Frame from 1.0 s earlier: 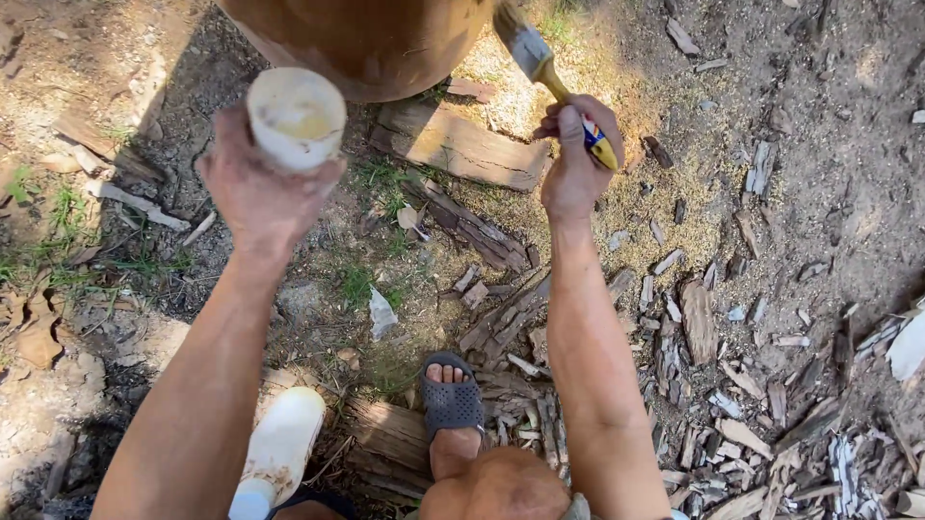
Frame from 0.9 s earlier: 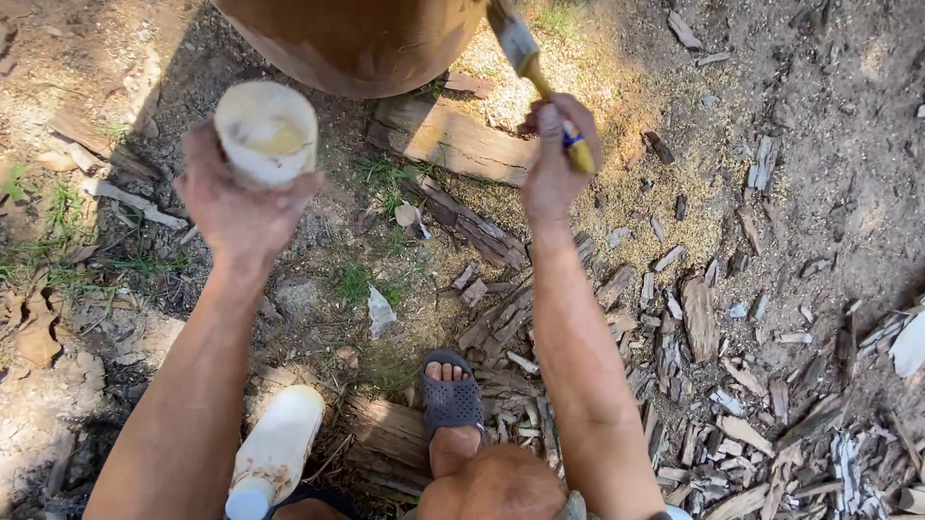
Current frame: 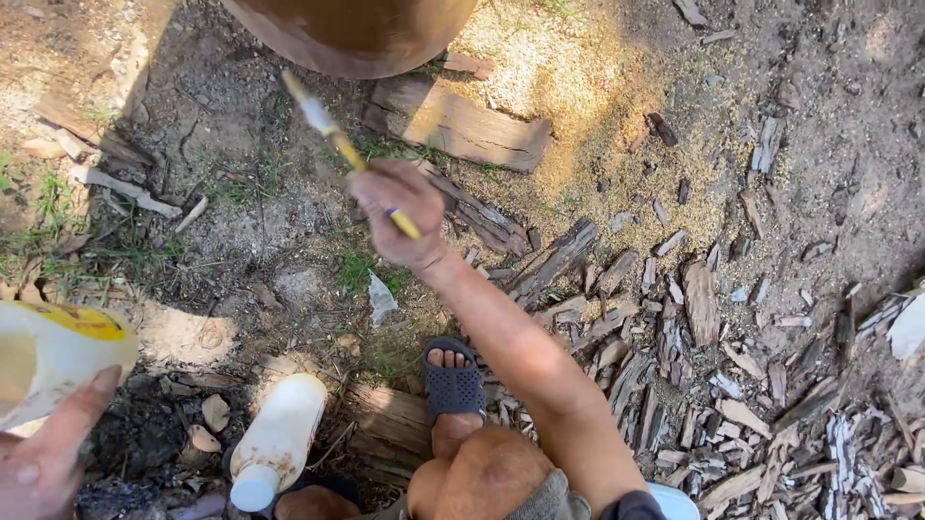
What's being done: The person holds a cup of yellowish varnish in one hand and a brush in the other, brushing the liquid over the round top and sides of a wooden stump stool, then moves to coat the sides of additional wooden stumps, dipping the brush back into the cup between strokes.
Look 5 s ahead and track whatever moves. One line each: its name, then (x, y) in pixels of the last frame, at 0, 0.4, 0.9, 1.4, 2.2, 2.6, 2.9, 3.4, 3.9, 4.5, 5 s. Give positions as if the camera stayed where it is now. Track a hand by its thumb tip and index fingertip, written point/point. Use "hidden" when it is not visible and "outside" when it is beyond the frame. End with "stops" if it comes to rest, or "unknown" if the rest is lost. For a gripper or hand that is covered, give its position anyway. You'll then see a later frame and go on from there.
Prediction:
white plastic cup with yellow label: (55, 358) (75, 348) (78, 344) (90, 339) (92, 356) (56, 360) (55, 364) (39, 381) outside outside outside
yellow-handled paintbrush: (345, 147) (528, 68) (480, 109) (400, 117) (475, 93) (444, 109) (442, 126) (480, 88) (416, 98) (392, 108) (385, 148)
left hand: (109, 386)/(99, 368) (145, 375)/(110, 336) (145, 364)/(120, 323) (163, 367)/(126, 320) (170, 377)/(133, 335) (152, 384)/(99, 348) (149, 390)/(96, 355) (153, 410)/(90, 368) (124, 411)/outside (98, 428)/outside (98, 433)/outside
right hand: (380, 178)/(377, 171) (558, 77)/(557, 70) (516, 114)/(507, 108) (415, 156)/(412, 161) (480, 126)/(478, 116) (443, 147)/(444, 144) (437, 165)/(427, 165) (455, 147)/(443, 139) (415, 149)/(396, 146) (401, 163)/(377, 157) (404, 178)/(391, 172)

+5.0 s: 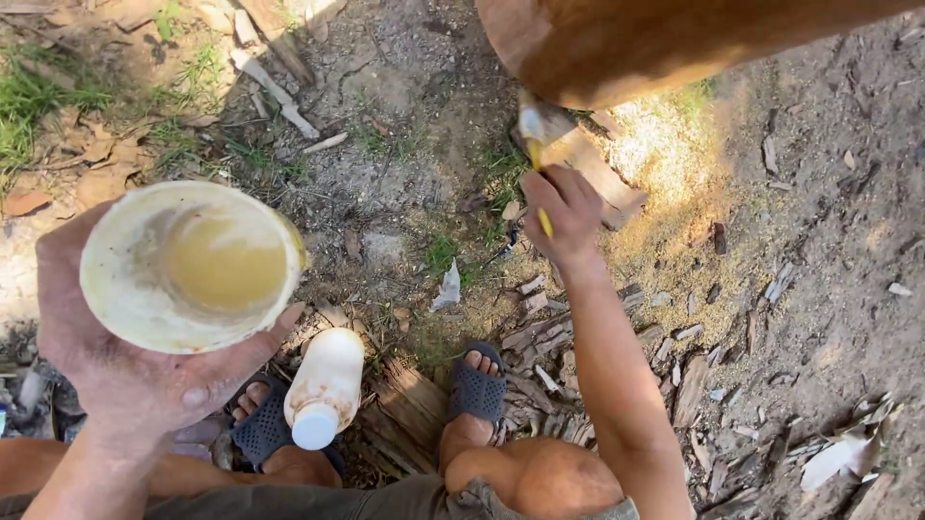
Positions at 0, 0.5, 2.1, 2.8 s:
white plastic cup with yellow label: (191, 267) (155, 258) hidden (366, 104)
yellow-handled paintbrush: (535, 155) (645, 166) (627, 147) outside
left hand: (270, 326)/(140, 223) (163, 298)/(120, 247) unknown
right hand: (537, 187)/(532, 177) (627, 179)/(626, 167) (647, 198)/(638, 187) outside

